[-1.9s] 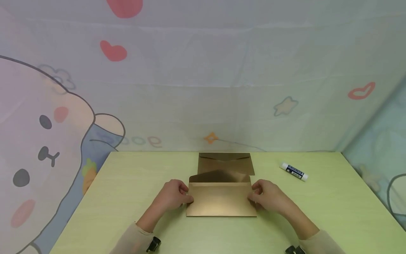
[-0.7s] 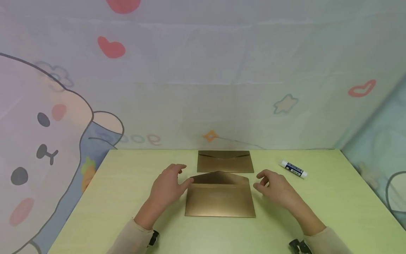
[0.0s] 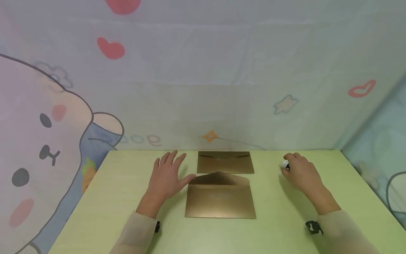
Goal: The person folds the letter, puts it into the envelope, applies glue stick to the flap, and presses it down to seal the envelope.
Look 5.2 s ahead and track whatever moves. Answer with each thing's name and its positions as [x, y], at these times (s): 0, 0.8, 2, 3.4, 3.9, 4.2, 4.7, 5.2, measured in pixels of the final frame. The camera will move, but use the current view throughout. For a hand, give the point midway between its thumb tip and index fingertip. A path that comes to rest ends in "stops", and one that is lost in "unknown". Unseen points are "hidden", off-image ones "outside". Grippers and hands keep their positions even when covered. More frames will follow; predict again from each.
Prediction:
blue and white glue stick: [289, 167] [290, 166] [236, 172] [216, 176] [214, 177] stops
translucent glue stick cap: [283, 164] [283, 164] [238, 158] [226, 175] stops
left hand: [189, 163] [190, 164] [213, 168] [214, 174] [212, 175] stops
right hand: [276, 162] [282, 167] [233, 166] [222, 171] [220, 171] [221, 173] [222, 170] [220, 173]

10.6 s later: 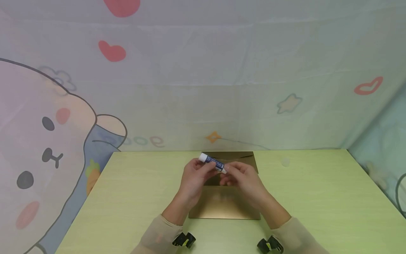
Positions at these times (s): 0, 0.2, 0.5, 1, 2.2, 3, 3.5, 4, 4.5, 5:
blue and white glue stick: [213, 163] [213, 163] [213, 163] [212, 162] [213, 163] [212, 163] [213, 162] [214, 162] [227, 155] [237, 154]
left hand: [211, 159] [210, 159] [210, 159] [209, 159] [210, 160] [210, 160] [210, 159] [212, 159] [209, 161] [202, 182]
right hand: [220, 165] [219, 166] [219, 167] [218, 166] [220, 166] [220, 167] [219, 167] [220, 165] [229, 157] [238, 155]

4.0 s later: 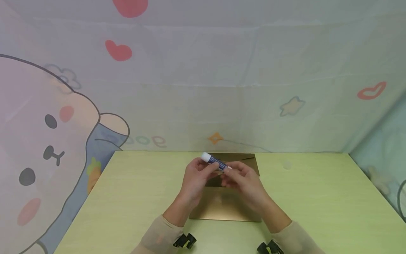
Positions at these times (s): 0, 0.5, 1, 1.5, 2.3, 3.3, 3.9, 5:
blue and white glue stick: [216, 163] [230, 156] [240, 156] [242, 173] [235, 189] [214, 190] [232, 190] [214, 190]
left hand: [214, 160] [211, 162] [204, 183] [204, 195] stops
right hand: [222, 166] [232, 158] [240, 156] [241, 170] [230, 187] [211, 187] [229, 188] [211, 187]

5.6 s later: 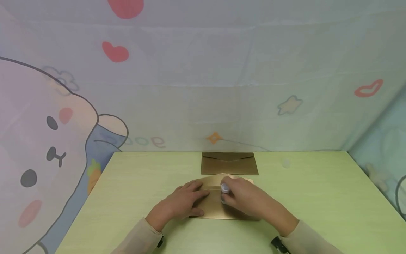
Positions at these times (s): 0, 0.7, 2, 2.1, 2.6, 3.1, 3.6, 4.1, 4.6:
blue and white glue stick: [225, 192] [233, 189] [233, 187] [235, 185] [239, 173] [234, 157] [225, 156] [216, 154] [217, 155]
left hand: [205, 197] [205, 197] [205, 197] [205, 197] [205, 196] [216, 168] [221, 154] [213, 150] [214, 151]
right hand: [222, 190] [229, 187] [229, 185] [231, 183] [236, 169] [237, 155] [228, 157] stops

